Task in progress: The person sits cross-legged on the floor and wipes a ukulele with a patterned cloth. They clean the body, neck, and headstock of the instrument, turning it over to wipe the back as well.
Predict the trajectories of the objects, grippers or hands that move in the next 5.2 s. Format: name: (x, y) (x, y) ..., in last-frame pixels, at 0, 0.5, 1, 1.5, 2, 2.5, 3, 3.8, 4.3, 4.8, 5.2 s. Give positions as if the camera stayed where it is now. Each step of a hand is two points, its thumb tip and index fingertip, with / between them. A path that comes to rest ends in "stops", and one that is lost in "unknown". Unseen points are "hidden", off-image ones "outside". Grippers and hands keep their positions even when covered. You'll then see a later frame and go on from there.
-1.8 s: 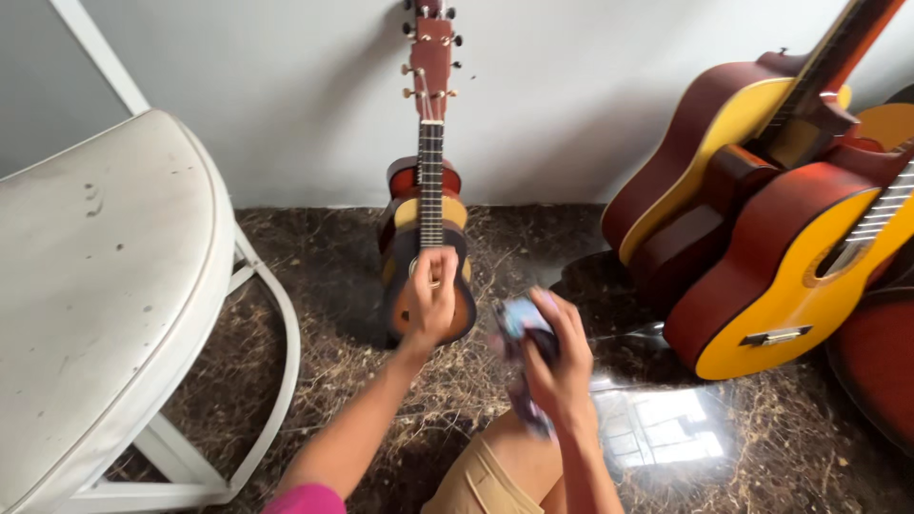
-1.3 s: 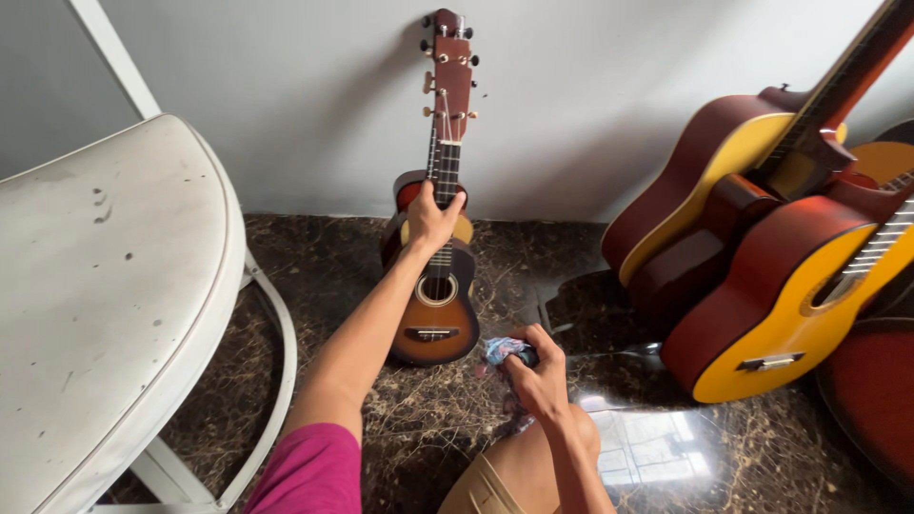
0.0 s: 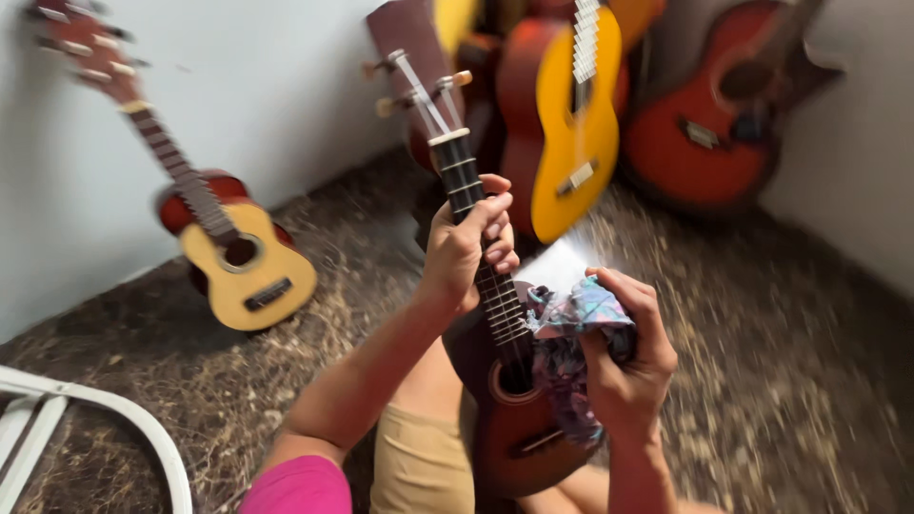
dark sunburst ukulele: (501, 311) (572, 399) (545, 409) (552, 421) (564, 433) (562, 417) (561, 418) (565, 420) (564, 417) (562, 416) (559, 411)
blue and pink patterned cloth: (576, 331) (650, 404) (625, 434) (589, 483) (604, 500) (585, 462) (591, 486) (596, 490) (594, 477) (593, 459) (588, 458)
left hand: (510, 197)/(513, 188) (545, 323)/(542, 316) (515, 346)/(510, 341) (519, 370)/(517, 363) (530, 389)/(528, 382) (518, 371)/(522, 369) (517, 372)/(522, 370) (518, 370)/(522, 369) (519, 371)/(522, 370) (516, 377)/(520, 378) (517, 376)/(521, 378)
right hand: (592, 319)/(602, 277) (655, 402)/(672, 371) (656, 430)/(670, 409) (574, 497)/(584, 479) (585, 506)/(594, 491) (549, 462)/(555, 459) (563, 484)/(569, 484) (570, 484)/(577, 489) (572, 485)/(577, 476) (561, 463)/(567, 452) (559, 459)/(565, 455)

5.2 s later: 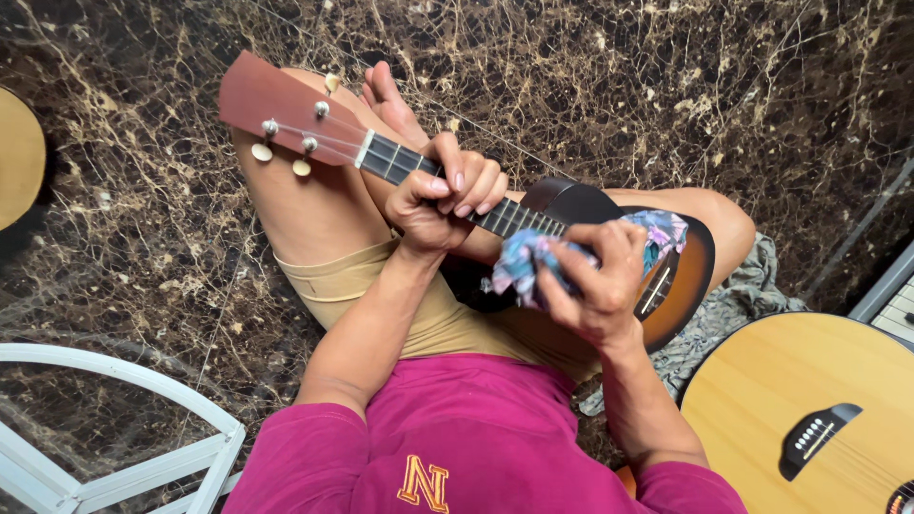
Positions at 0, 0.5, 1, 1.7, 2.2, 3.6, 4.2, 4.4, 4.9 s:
dark sunburst ukulele: (524, 221) (522, 220) (524, 219) (523, 226) hidden (532, 233) stops
blue and pink patterned cloth: (571, 253) (572, 252) (576, 251) (583, 251) (585, 250) (590, 262) (601, 256) (598, 256) (595, 250)
right hand: (533, 265)/(540, 255) (538, 253)/(543, 248) (541, 249)/(543, 247) (560, 263)/(546, 264) (541, 255)/(543, 245) (545, 300)/(542, 295) (578, 283)/(578, 275) (574, 282)/(575, 274) (562, 288)/(565, 280)

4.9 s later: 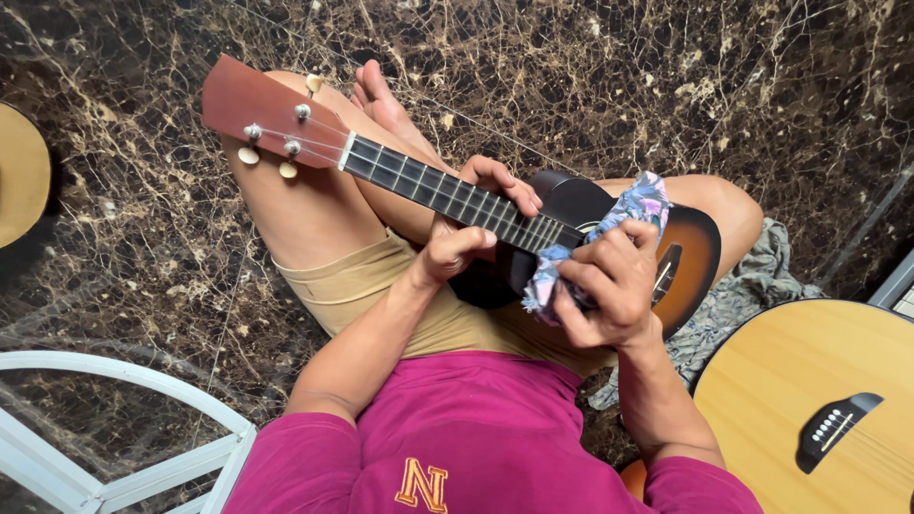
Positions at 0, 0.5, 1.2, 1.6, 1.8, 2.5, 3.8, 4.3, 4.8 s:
blue and pink patterned cloth: (588, 243) (583, 270) (574, 268) (560, 266) (552, 276) (551, 280) (557, 286) (552, 285) (561, 272)
left hand: (497, 238)/(507, 187) (509, 213)/(514, 186) (512, 215)/(517, 185) (514, 228)/(518, 184) stops
right hand: (556, 283)/(560, 275) (539, 288)/(531, 257) (546, 249)/(549, 242) (545, 246)/(536, 244) (550, 245)/(535, 239) (547, 247)/(535, 240) (542, 254)/(533, 243) (544, 252)/(528, 241) (562, 295)/(567, 258)

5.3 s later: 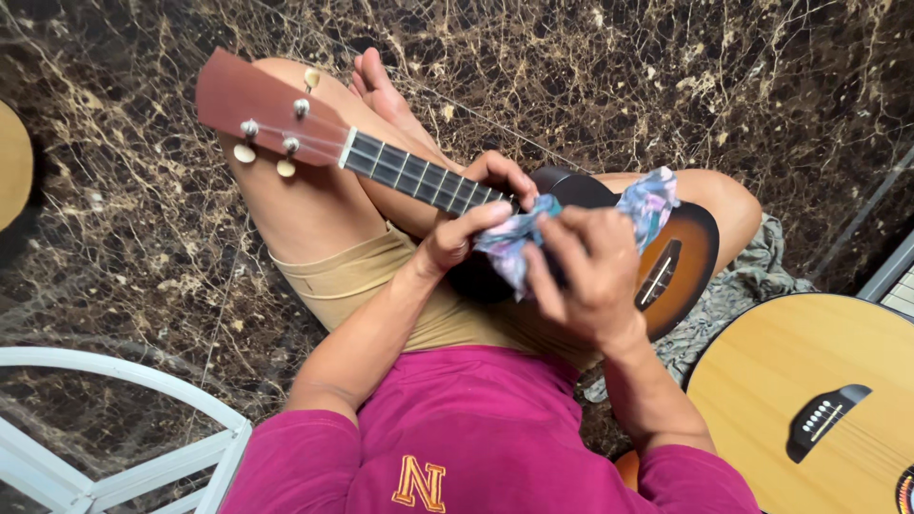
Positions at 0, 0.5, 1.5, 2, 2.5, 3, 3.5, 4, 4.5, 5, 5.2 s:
dark sunburst ukulele: (531, 214) (525, 225) (516, 222) (519, 232) (526, 228) (525, 223) (542, 224) (546, 228) (539, 210) stops
blue and pink patterned cloth: (557, 233) (594, 262) (586, 262) (605, 263) (620, 251) (586, 276) (588, 286) (610, 315) (630, 315) (651, 317) (653, 304)
left hand: (511, 214)/(527, 184) (489, 186)/(524, 204) (465, 172)/(507, 197) (389, 136)/(397, 184) (395, 123)/(379, 69) (393, 129)/(399, 171) (479, 177)/(479, 203) (476, 168)/(469, 203) (472, 150)/(464, 185) stops
right hand: (543, 241)/(543, 220) (577, 283)/(577, 278) (548, 276)/(554, 276) (634, 254)/(642, 249) (633, 227)/(638, 222) (546, 289)/(547, 284) (549, 284)/(554, 286) (613, 310)/(614, 320) (641, 311)/(640, 319) (673, 308)/(680, 307) (660, 304)/(663, 295)

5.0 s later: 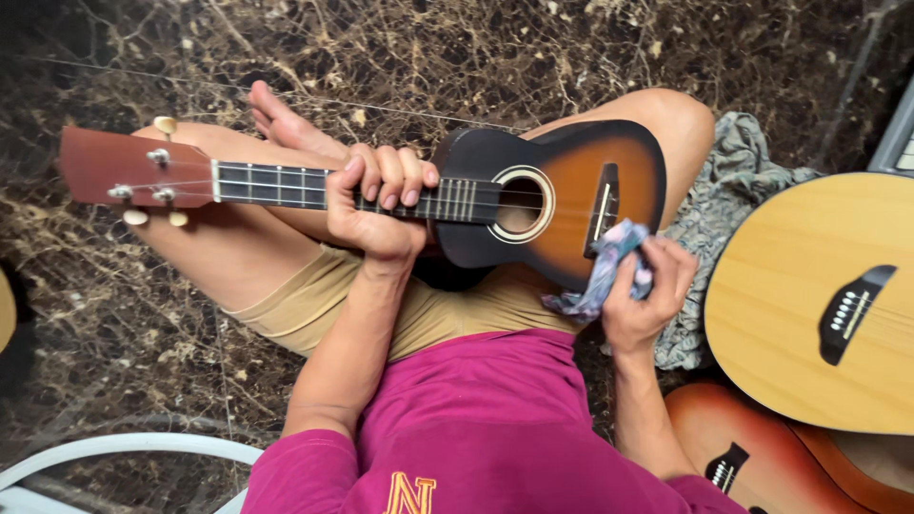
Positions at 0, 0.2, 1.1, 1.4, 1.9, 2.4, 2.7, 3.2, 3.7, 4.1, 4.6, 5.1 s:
blue and pink patterned cloth: (611, 267) (610, 253) (615, 247) (623, 235) (609, 271) (589, 264) (583, 254) (588, 251) (586, 258) (605, 289) (640, 276) (636, 208)
right hand: (632, 252)/(637, 249) (617, 251)/(617, 242) (630, 210)/(628, 208) (632, 196)/(638, 183) (622, 253)/(613, 253) (568, 263)/(570, 262) (572, 239)/(577, 233) (563, 257)/(583, 227) (543, 265)/(582, 215) (587, 289)/(590, 272) (677, 232)/(675, 222) (659, 244)/(655, 228)

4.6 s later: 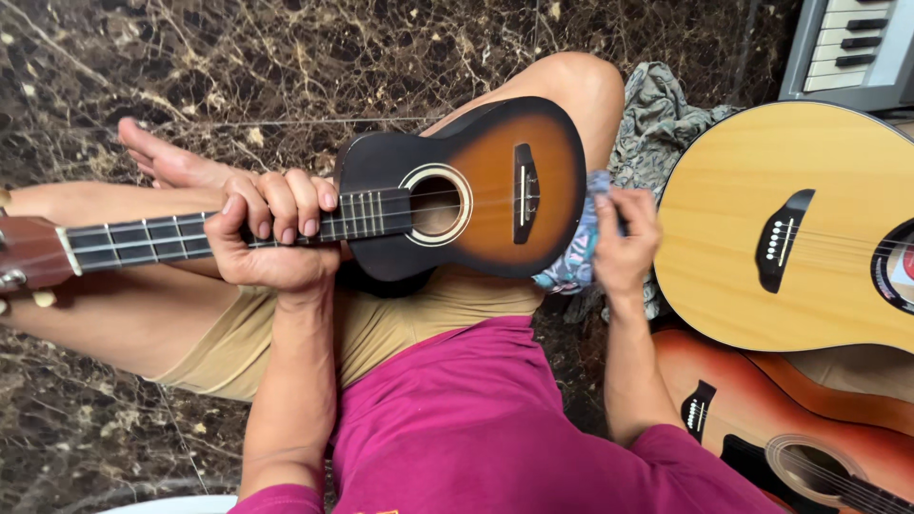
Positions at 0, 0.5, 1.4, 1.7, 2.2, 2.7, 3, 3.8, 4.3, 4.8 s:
dark sunburst ukulele: (357, 214) (356, 212) (361, 214) (366, 226) (356, 238) (351, 250) (349, 253) (370, 241) stops
blue and pink patterned cloth: (578, 246) (556, 182) (549, 173) (537, 166) (451, 180) (403, 181) (413, 186) (504, 178) (531, 181) (505, 177)
left hand: (237, 202)/(259, 235) (233, 202)/(258, 234) (251, 165)/(264, 202) (256, 185)/(269, 220) (258, 215)/(271, 241) (264, 220)/(275, 244) (260, 224)/(271, 250) (266, 244)/(233, 204) (260, 240)/(233, 208) (255, 272)/(229, 207)
right hand: (605, 195)/(601, 185) (586, 214)/(577, 199) (569, 196)/(567, 180) (554, 190)/(550, 174) (453, 227)/(437, 203) (393, 215)/(353, 211) (406, 213)/(390, 213) (524, 199)/(497, 191) (565, 199)/(537, 184) (530, 196)/(495, 189)

